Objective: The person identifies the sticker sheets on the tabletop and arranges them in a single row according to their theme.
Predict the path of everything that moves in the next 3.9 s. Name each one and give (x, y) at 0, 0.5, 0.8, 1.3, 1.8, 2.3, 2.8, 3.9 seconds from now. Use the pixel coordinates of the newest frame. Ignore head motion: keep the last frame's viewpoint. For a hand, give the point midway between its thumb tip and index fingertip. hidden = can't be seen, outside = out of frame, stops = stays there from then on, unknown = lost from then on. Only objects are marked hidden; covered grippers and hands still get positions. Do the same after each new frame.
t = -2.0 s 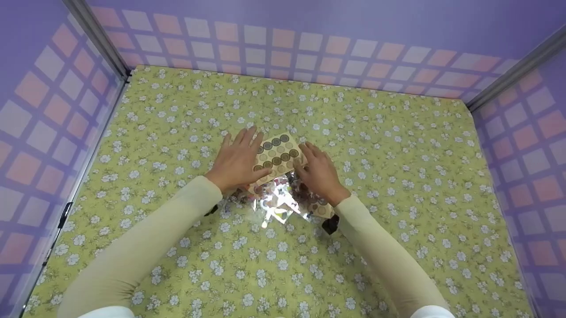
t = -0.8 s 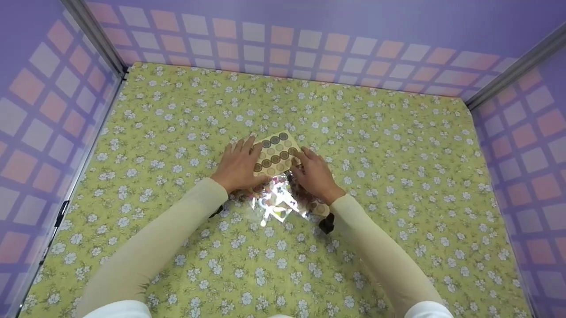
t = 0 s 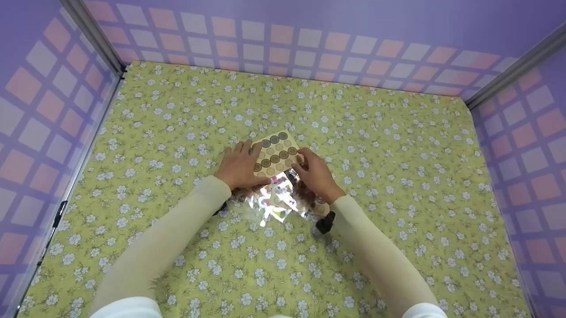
kraft sheet of round stickers: (272, 155) (271, 154) (270, 153) (270, 151) (278, 142) (286, 141) (292, 139) (294, 147)
left hand: (264, 159) (264, 156) (262, 155) (261, 152) (264, 145) (272, 143) (278, 145) (267, 139)
right hand: (291, 154) (293, 153) (295, 149) (298, 146) (294, 143) (288, 143) (286, 144) (295, 151)

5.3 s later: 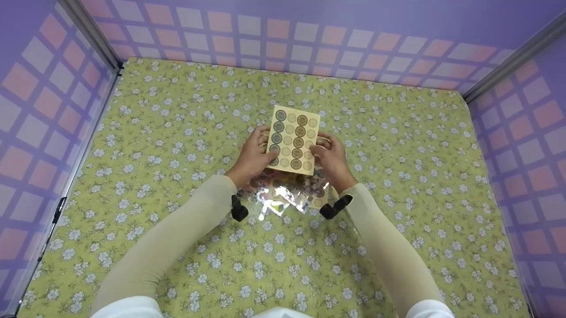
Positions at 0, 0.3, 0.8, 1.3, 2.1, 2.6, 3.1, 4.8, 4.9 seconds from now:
kraft sheet of round stickers: (293, 140) (300, 138) (318, 132) (331, 133) (347, 132) (356, 129) (362, 128) (374, 126) (375, 127)
left hand: (273, 135) (274, 133) (276, 138) (282, 149) (275, 167) stops
right hand: (309, 135) (316, 133) (333, 129) (346, 129) (361, 129) (370, 127) (378, 124) (396, 114) (393, 114)

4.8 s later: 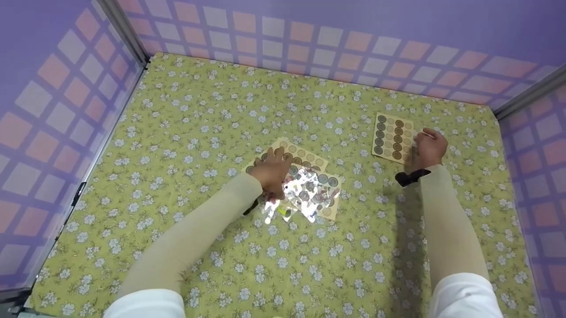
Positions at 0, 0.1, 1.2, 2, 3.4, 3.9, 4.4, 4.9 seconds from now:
clear sheet of small colorful stickers: (308, 192) (308, 192) (310, 182) (311, 182) (310, 176) (311, 175) (315, 176) (319, 168)
left hand: (286, 172) (285, 173) (289, 170) (288, 168) (305, 153) (303, 149) stops
right hand: (418, 127) (415, 127) (347, 149) (317, 159) (313, 163) (319, 161) (326, 156) (337, 147)

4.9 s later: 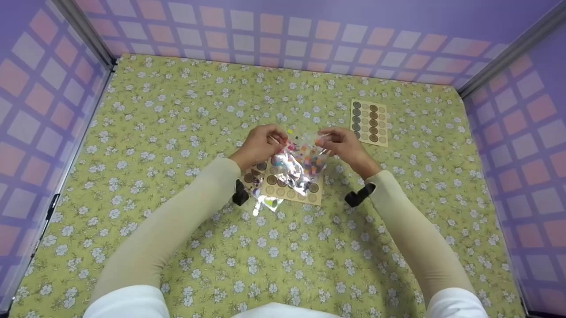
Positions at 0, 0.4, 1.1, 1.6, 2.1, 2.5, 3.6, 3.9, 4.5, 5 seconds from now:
clear sheet of small colorful stickers: (301, 155) (303, 144) (310, 139) (323, 132) (330, 129) (332, 133) (361, 169) (362, 174) stops
left hand: (281, 140) (282, 132) (287, 128) (284, 147) (276, 161) stops
right hand: (316, 133) (324, 127) (328, 127) (340, 122) (346, 122) (348, 126) (375, 166) (377, 169) (351, 155) (303, 161)

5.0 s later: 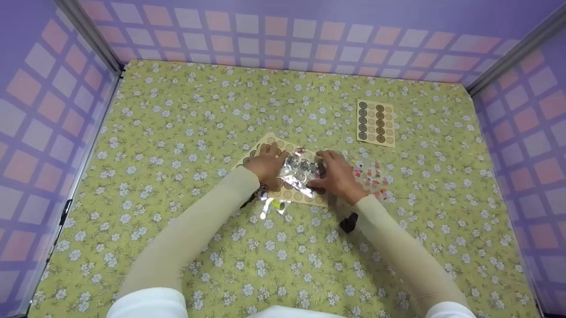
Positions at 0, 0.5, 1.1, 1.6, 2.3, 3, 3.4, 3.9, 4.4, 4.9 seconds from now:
kraft sheet of round stickers: (299, 184) (299, 184) (289, 157) (282, 121) (307, 126) (312, 136) (309, 125) (320, 124) (331, 118) (333, 113)
clear glossy sheet of picture stickers: (302, 171) (310, 164) (325, 162) (303, 186) (301, 191) stops
left hand: (281, 167) (281, 166) (266, 139) (260, 111) (278, 128) (287, 128) (285, 122) (294, 117) (306, 119) (311, 118)
right hand: (310, 164) (312, 158) (326, 153) (313, 167) (321, 127) (326, 128) (329, 130) (338, 129) (347, 125) (349, 122)

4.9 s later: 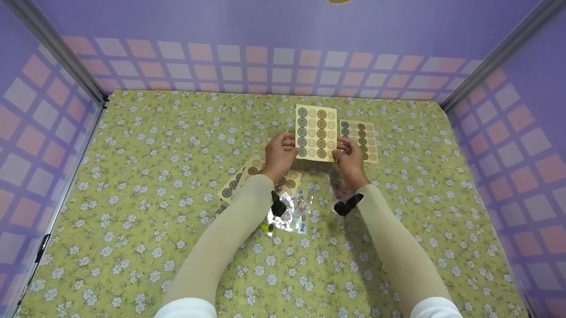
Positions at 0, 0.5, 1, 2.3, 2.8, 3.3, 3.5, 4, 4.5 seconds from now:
left hand: (295, 139) (296, 134) (298, 137) (299, 137) (284, 153) (265, 176) (262, 178) (258, 176) (258, 183)
right hand: (332, 141) (332, 138) (331, 136) (332, 136) (349, 135) (350, 148) (348, 150) (346, 149) (344, 145)

